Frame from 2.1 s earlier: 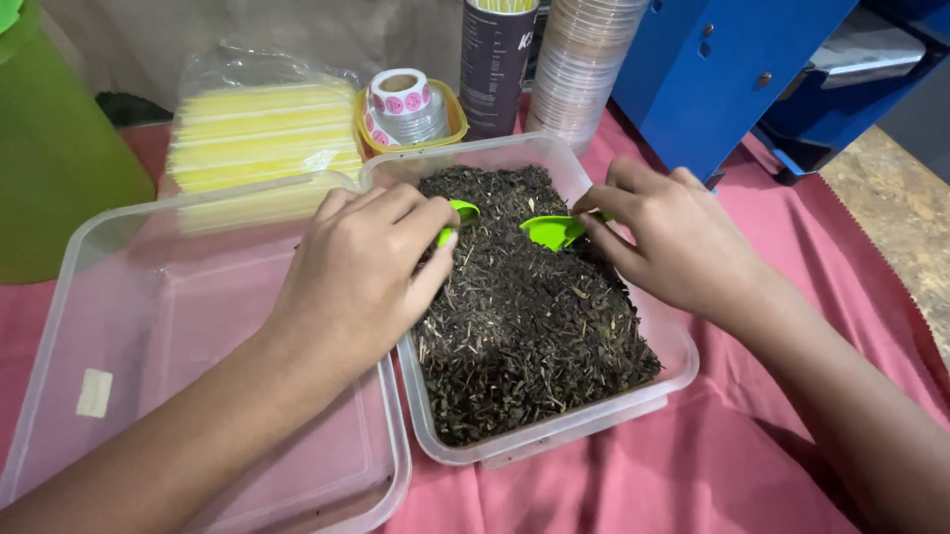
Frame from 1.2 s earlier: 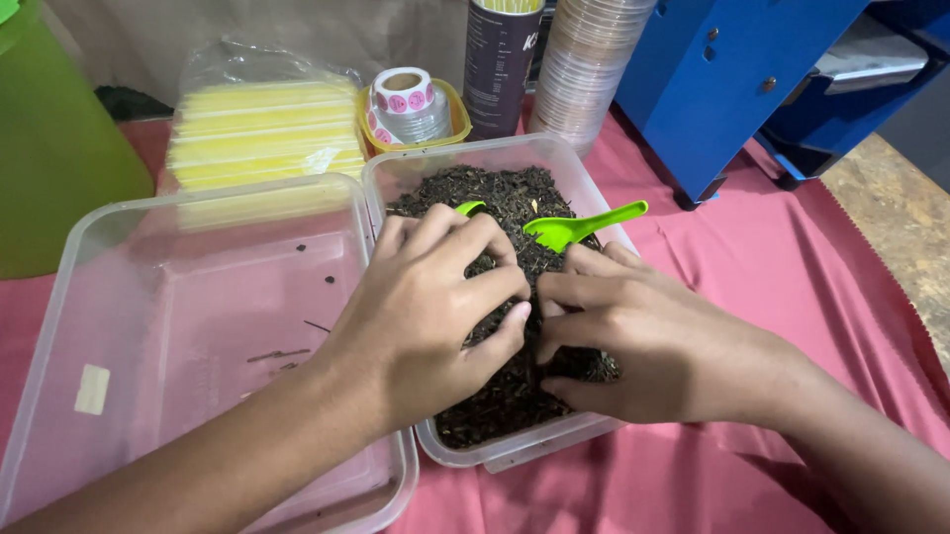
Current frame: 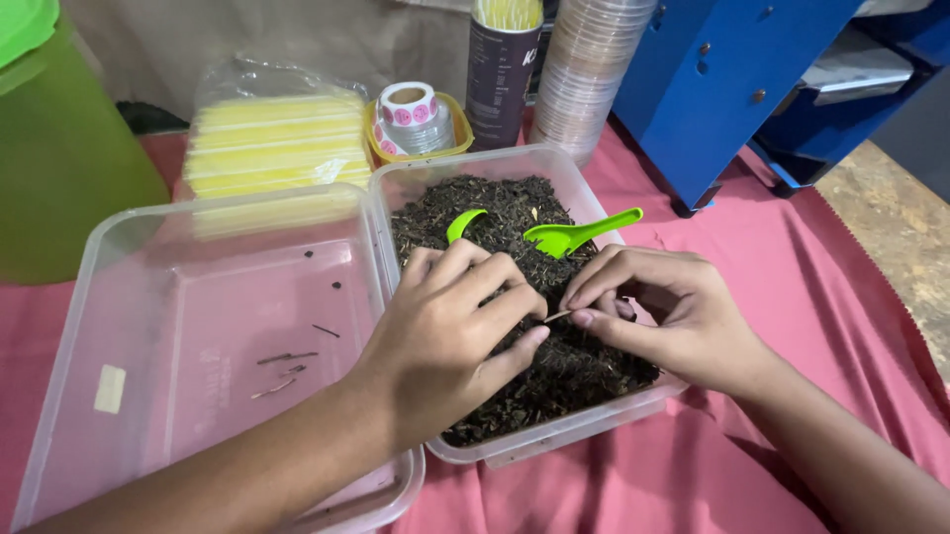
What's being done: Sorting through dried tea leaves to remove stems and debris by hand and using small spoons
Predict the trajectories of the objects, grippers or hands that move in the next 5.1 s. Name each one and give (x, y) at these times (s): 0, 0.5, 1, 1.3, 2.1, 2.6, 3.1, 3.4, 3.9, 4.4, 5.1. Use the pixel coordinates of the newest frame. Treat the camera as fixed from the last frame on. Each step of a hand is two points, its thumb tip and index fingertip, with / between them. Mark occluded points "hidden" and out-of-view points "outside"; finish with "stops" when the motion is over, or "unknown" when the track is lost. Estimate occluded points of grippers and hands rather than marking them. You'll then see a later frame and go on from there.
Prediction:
thin pale tea stem: (557, 316) (553, 320) (551, 319) (553, 319) (548, 316) (551, 314) (550, 318) (542, 299) (544, 307) (541, 307) (525, 285)
left hand: (546, 327)/(532, 318) (535, 321)/(529, 321) (532, 324)/(524, 321) (534, 323)/(529, 322) (532, 313)/(522, 317) (534, 325)/(528, 308) (535, 323)/(527, 323) (526, 308)/(519, 307) (526, 314)/(521, 318) (523, 318)/(514, 317) (507, 307)/(499, 307)
right hand: (577, 317)/(576, 311) (570, 326)/(574, 322) (570, 327)/(574, 316) (570, 323)/(572, 322) (571, 321)/(566, 312) (573, 309)/(574, 300) (574, 315)/(593, 303) (577, 305)/(580, 293) (564, 325)/(548, 307) (579, 275)/(579, 267) (570, 237)/(600, 231)

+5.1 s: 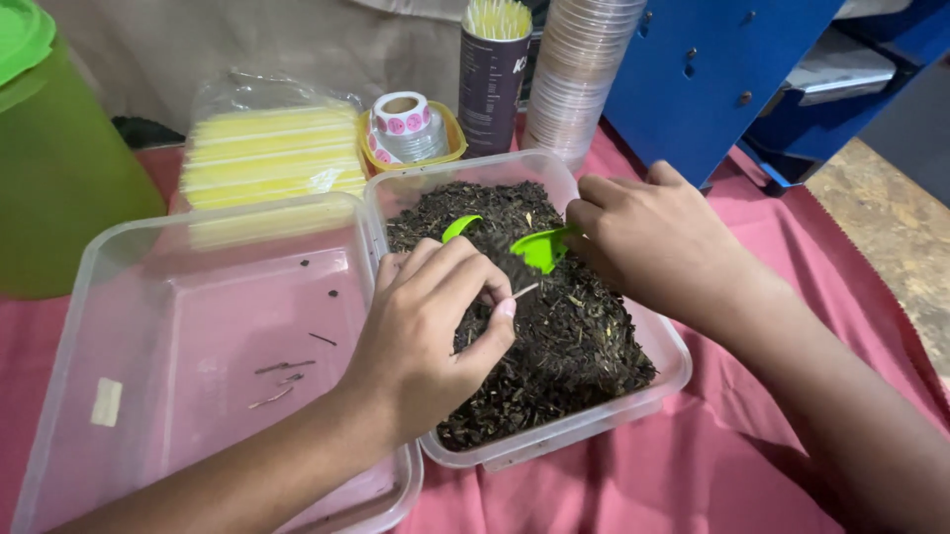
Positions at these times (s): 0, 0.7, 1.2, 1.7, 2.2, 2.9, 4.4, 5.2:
green plastic spoon: (561, 240) (600, 267) (573, 197) (581, 252) (580, 266) (577, 243) (577, 215) (590, 269)
right hand: (567, 242)/(597, 235) (631, 254)/(652, 279) (605, 167)/(617, 202) (587, 257)/(597, 251) (582, 267)/(610, 261) (570, 253)/(577, 252) (580, 197)/(598, 205) (595, 282)/(589, 270)

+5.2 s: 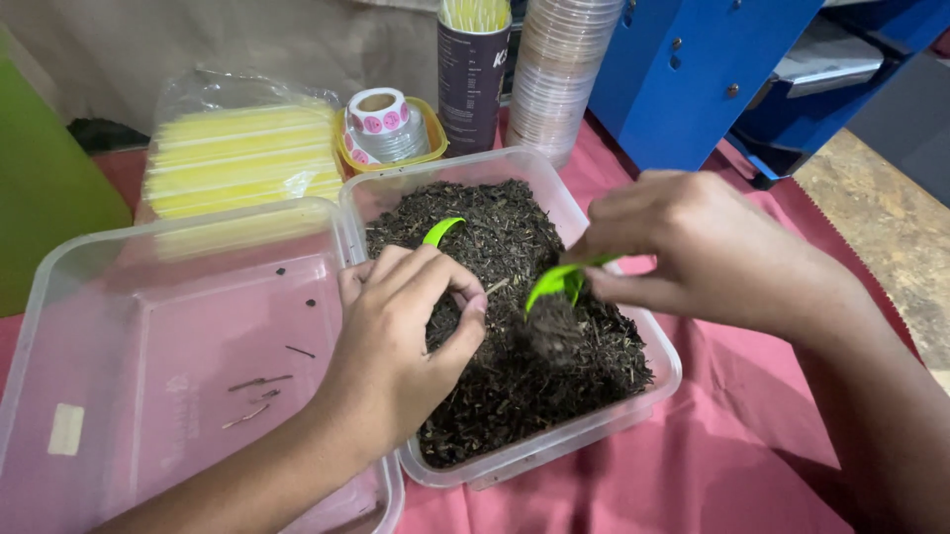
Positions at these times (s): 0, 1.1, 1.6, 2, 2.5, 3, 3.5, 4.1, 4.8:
green plastic spoon: (570, 274) (537, 215) (539, 249) (503, 296) (522, 218) (488, 267) (464, 269) (496, 301) (503, 273)
thin pale tea stem: (496, 286) (495, 284) (494, 287) (468, 267) (478, 271) (466, 264) (457, 258) (448, 261) (440, 260)
left hand: (478, 309)/(475, 316) (479, 302)/(481, 312) (478, 307)/(476, 315) (458, 287)/(451, 295) (470, 296)/(460, 299) (450, 281)/(453, 300) (443, 277)/(447, 295) (433, 274)/(441, 295) (424, 274)/(435, 286)
right hand: (574, 289)/(569, 276) (552, 222)/(544, 215) (564, 263)/(535, 236) (530, 292)/(491, 279) (539, 221)/(534, 206) (532, 270)/(476, 252) (500, 282)/(467, 251) (579, 267)/(493, 284) (558, 261)/(502, 248)

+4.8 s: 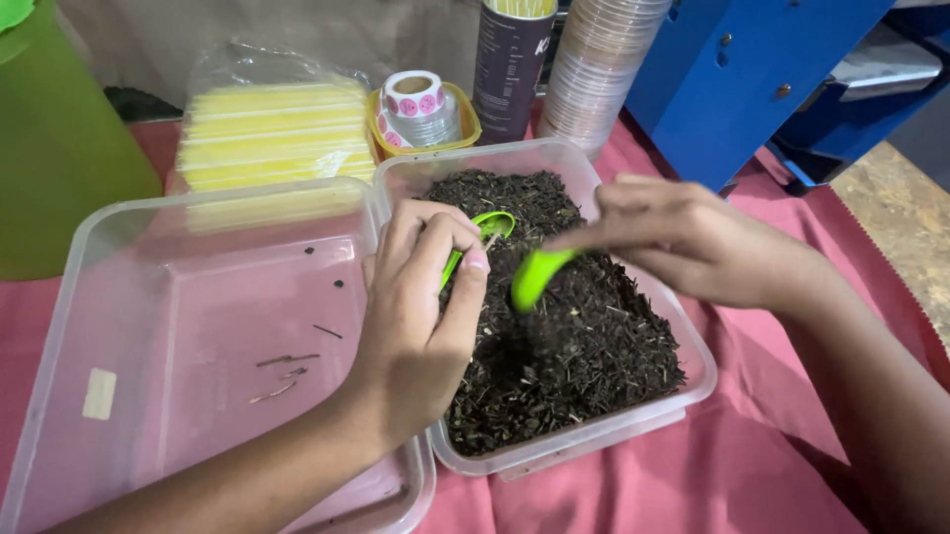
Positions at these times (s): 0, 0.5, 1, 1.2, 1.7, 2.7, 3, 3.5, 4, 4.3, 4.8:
green plastic spoon: (549, 261) (572, 241) (570, 267) (549, 245) (575, 315) (572, 227) stops
thin pale tea stem: (488, 243) (494, 242) (500, 245) (501, 245) (503, 246) (527, 273) (529, 284) (542, 292) (551, 287) (547, 289) (585, 262)
left hand: (473, 257)/(481, 269) (476, 259)/(481, 275) (486, 262)/(487, 272) (486, 262)/(487, 276) (488, 265)/(490, 272) (514, 290)/(514, 294) (517, 304)/(508, 296) (532, 302)/(516, 298) (530, 298)/(534, 287) (524, 299)/(528, 288) (549, 278)/(542, 259)
right hand: (606, 251)/(547, 235) (602, 238)/(561, 235) (596, 279)/(557, 253) (596, 252)/(553, 229) (584, 327)/(603, 332) (603, 216)/(604, 212) (594, 219)/(574, 214) (557, 294)/(559, 295) (568, 281)/(568, 291) (560, 292)/(561, 285) (650, 235)/(615, 255)

